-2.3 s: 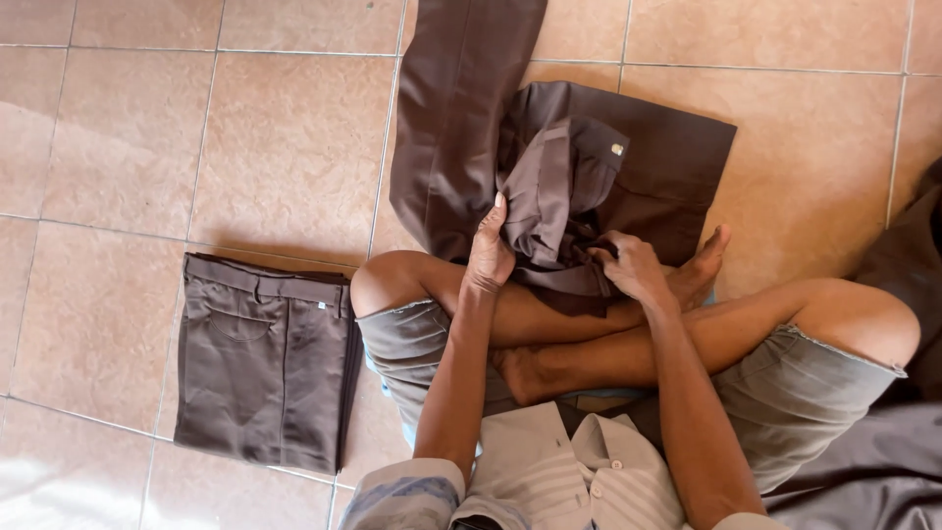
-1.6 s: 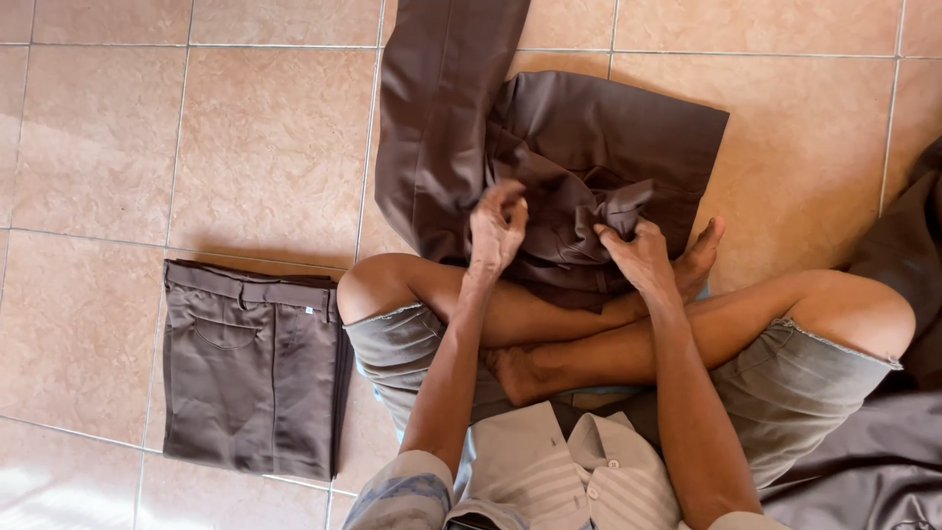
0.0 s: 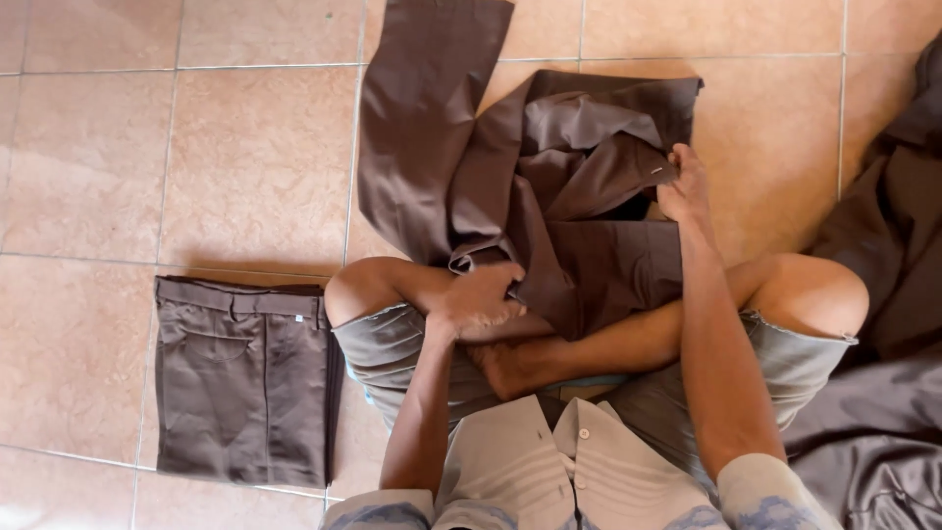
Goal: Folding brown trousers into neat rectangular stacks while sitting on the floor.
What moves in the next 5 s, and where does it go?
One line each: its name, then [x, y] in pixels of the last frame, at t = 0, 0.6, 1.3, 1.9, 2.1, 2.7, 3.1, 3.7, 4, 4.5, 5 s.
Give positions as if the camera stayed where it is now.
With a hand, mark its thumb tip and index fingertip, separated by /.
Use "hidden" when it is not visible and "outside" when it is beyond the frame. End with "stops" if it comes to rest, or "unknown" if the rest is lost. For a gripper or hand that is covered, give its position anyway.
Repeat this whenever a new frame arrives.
brown trousers: [537, 184] [541, 175] [524, 197] [510, 203] [511, 192] [516, 187] [512, 177] [541, 185] [542, 181] [534, 167] [482, 140]
left hand: [522, 302]/[524, 271] [555, 233]/[536, 204] [634, 317]/[646, 242] [588, 267]/[595, 253] [479, 189]/[482, 195] [396, 201]/[402, 211] [402, 179]/[409, 192] [632, 212]/[635, 198] [637, 216]/[639, 199] [602, 214]/[599, 200] [451, 175]/[445, 189]
right hand: [659, 161]/[662, 157] [632, 179]/[640, 156] [639, 312]/[636, 291] [613, 284]/[605, 257] [618, 248]/[635, 205] [620, 230]/[625, 174] [608, 259]/[630, 227] [643, 248]/[669, 238] [668, 247]/[666, 229] [646, 203]/[654, 181] [528, 290]/[541, 273]

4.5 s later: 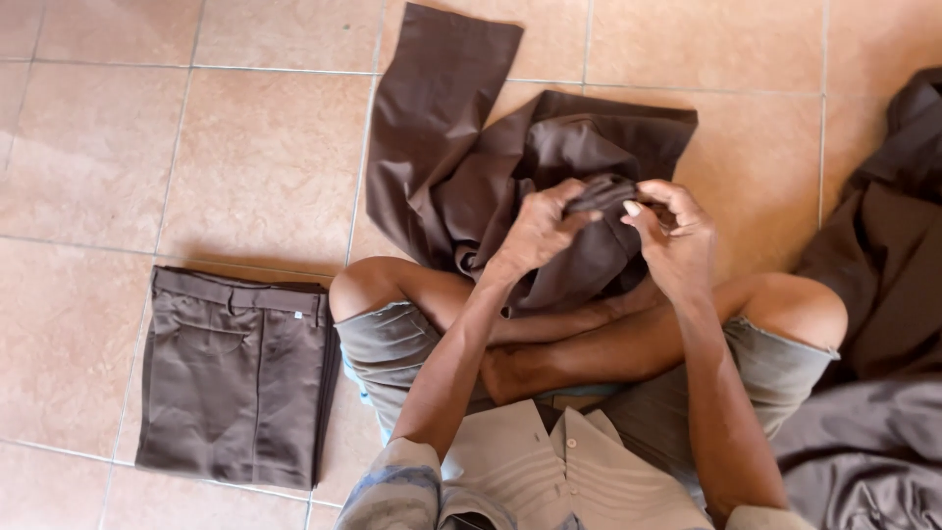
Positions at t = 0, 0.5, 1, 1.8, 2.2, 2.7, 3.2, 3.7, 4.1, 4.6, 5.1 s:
brown trousers: [530, 169] [479, 147] [570, 145] [535, 173] [532, 161] [560, 175] [582, 177] [564, 183] [576, 158] [582, 162] [570, 155]
left hand: [593, 215]/[590, 202] [453, 171]/[446, 185] [571, 182]/[558, 179] [353, 196]/[353, 199] [330, 210]/[334, 198] [321, 211]/[324, 201] [300, 223]/[308, 208] [313, 224]/[316, 209] [319, 212]/[326, 205] [301, 213]/[307, 214] [312, 209]/[319, 207]
right hand: [634, 208]/[641, 187] [516, 298]/[529, 282] [571, 258]/[576, 230] [572, 247]/[615, 206] [759, 146]/[759, 132] [658, 233]/[657, 218] [793, 166]/[852, 122] [718, 199]/[699, 183] [648, 204]/[669, 176] [648, 189]/[660, 176] [679, 142]/[687, 123]

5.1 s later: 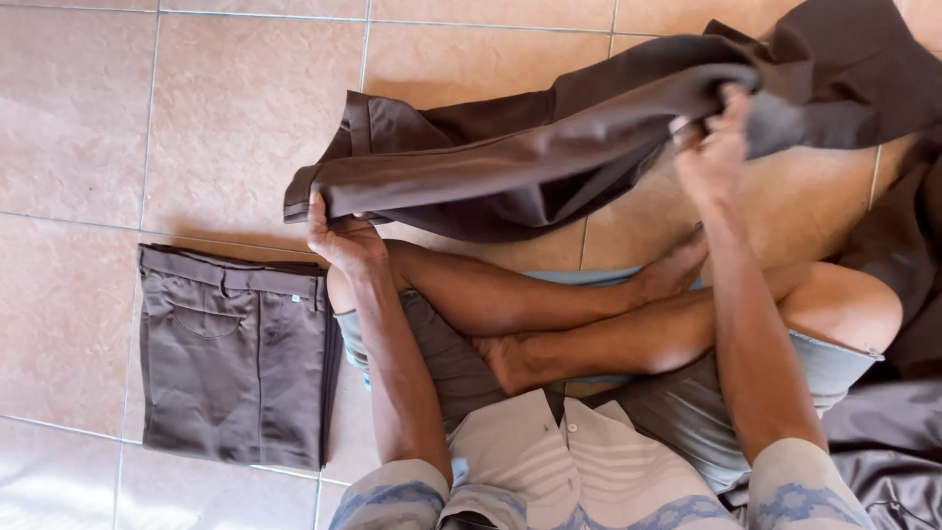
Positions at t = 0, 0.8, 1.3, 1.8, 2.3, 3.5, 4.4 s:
brown trousers: [596, 132] [592, 145] [603, 145] [599, 152] [597, 166] [527, 155] [547, 144]
left hand: [311, 193]/[318, 190] [298, 193]/[308, 192] [300, 193]/[308, 195] [311, 185]/[318, 194] [548, 215]/[566, 185] [424, 203]/[422, 171] [414, 202]/[411, 167]
right hand: [721, 115]/[731, 94] [608, 229]/[604, 162] [665, 184]/[659, 159] [685, 166]/[674, 166] [582, 209]/[575, 193] [600, 187]/[643, 198] [741, 129]/[759, 116]

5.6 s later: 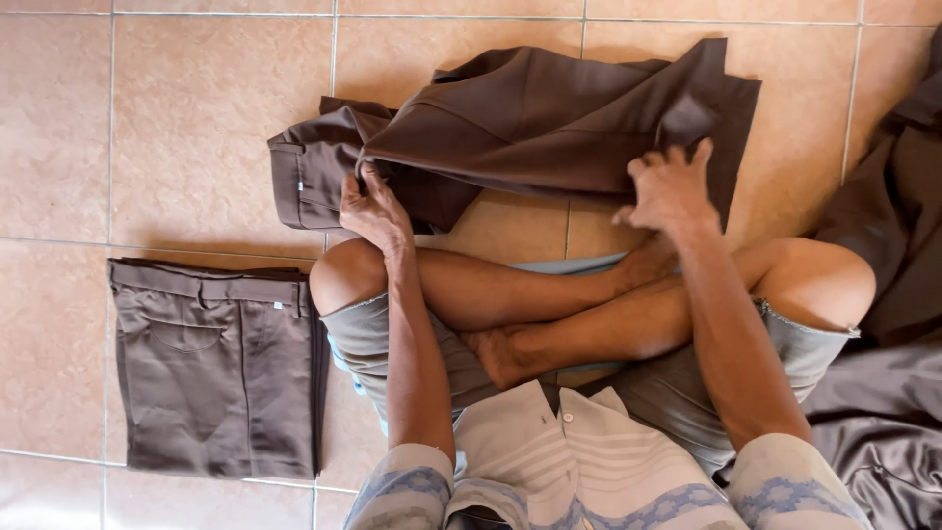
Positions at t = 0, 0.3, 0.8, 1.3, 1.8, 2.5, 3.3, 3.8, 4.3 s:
brown trousers: [530, 132] [516, 116] [511, 123] [501, 129] [494, 129] [485, 135] [471, 143] [470, 144] [474, 154]
left hand: [366, 167]/[375, 179] [371, 164]/[379, 173] [399, 161]/[398, 141] [357, 213]/[353, 201] [389, 198]/[373, 168] [463, 208]/[452, 171] [468, 196]/[459, 170] [481, 206]/[462, 165] [485, 135]/[481, 111]
right hand: [634, 210]/[636, 176] [688, 153]/[687, 128] [751, 82]/[754, 65] [634, 194]/[633, 188] [620, 190]/[630, 172] [703, 152]/[708, 153] [686, 148]/[696, 149] [697, 155]/[701, 158] [686, 162]/[700, 162]

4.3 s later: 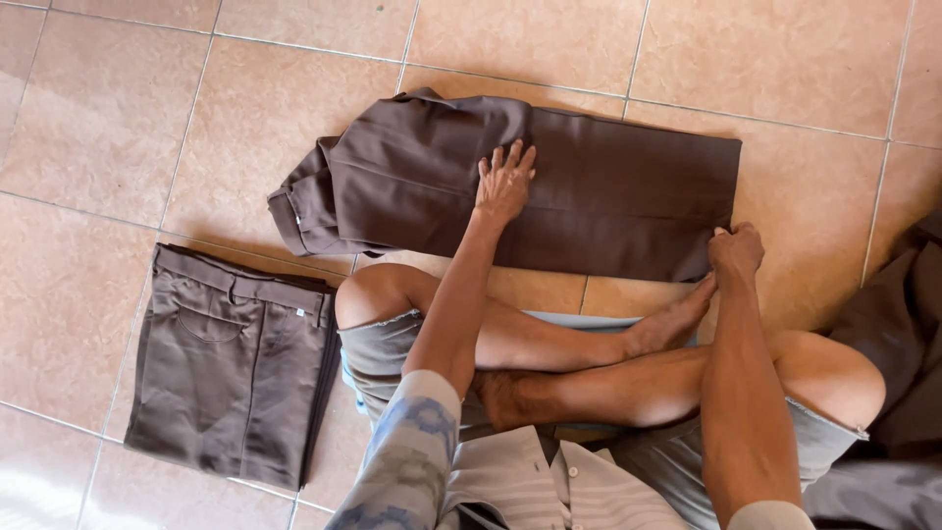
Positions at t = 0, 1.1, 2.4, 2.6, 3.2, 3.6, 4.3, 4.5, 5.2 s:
brown trousers: [515, 188] [454, 174] [545, 192] [545, 193] [533, 182] [543, 189] [545, 189] [545, 189] [544, 173]
left hand: [530, 173]/[530, 151] [546, 286]/[540, 239] [401, 207]/[407, 222] [380, 189]/[398, 213] [376, 213]/[390, 218] [388, 198]/[407, 200] [409, 225]/[401, 237] [507, 236]/[453, 220] [520, 222]/[499, 199]
right hand: [720, 229]/[734, 231] [577, 172]/[575, 167] [606, 255]/[656, 215] [608, 256]/[660, 218] [605, 258]/[659, 220] [603, 258]/[658, 220] [606, 257]/[660, 218] [605, 258]/[659, 218] [737, 215]/[764, 216]

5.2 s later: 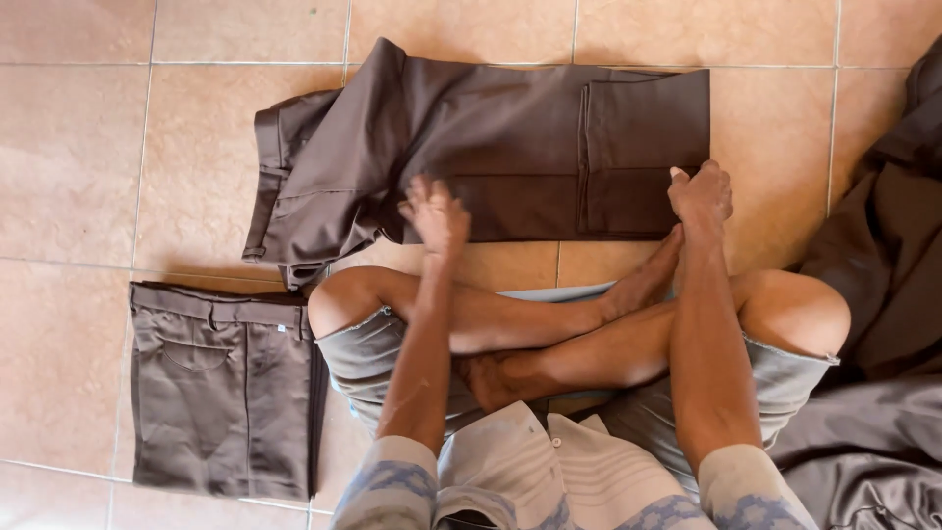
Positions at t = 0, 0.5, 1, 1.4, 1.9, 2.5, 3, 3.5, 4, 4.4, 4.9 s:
brown trousers: [486, 155] [458, 151] [463, 158] [513, 164] [502, 166] [471, 161] [493, 168] [415, 183] [484, 180] [454, 182] [494, 183]
left hand: [470, 207]/[445, 186] [533, 166]/[531, 166] [464, 205]/[456, 204] [483, 198]/[467, 188] [497, 187]/[495, 186] [477, 194]/[463, 171] [521, 205]/[504, 184] [475, 196]/[448, 201] [568, 192]/[560, 176] [367, 191]/[349, 191] [411, 213]/[392, 212]
right hand: [677, 170]/[702, 167] [678, 161]/[699, 171] [657, 166]/[667, 166] [698, 165]/[716, 178] [692, 168]/[695, 169] [658, 168]/[673, 170] [680, 147]/[692, 138] [551, 195]/[563, 194] [637, 191]/[646, 200] [582, 200]/[581, 206] [591, 194]/[599, 202]

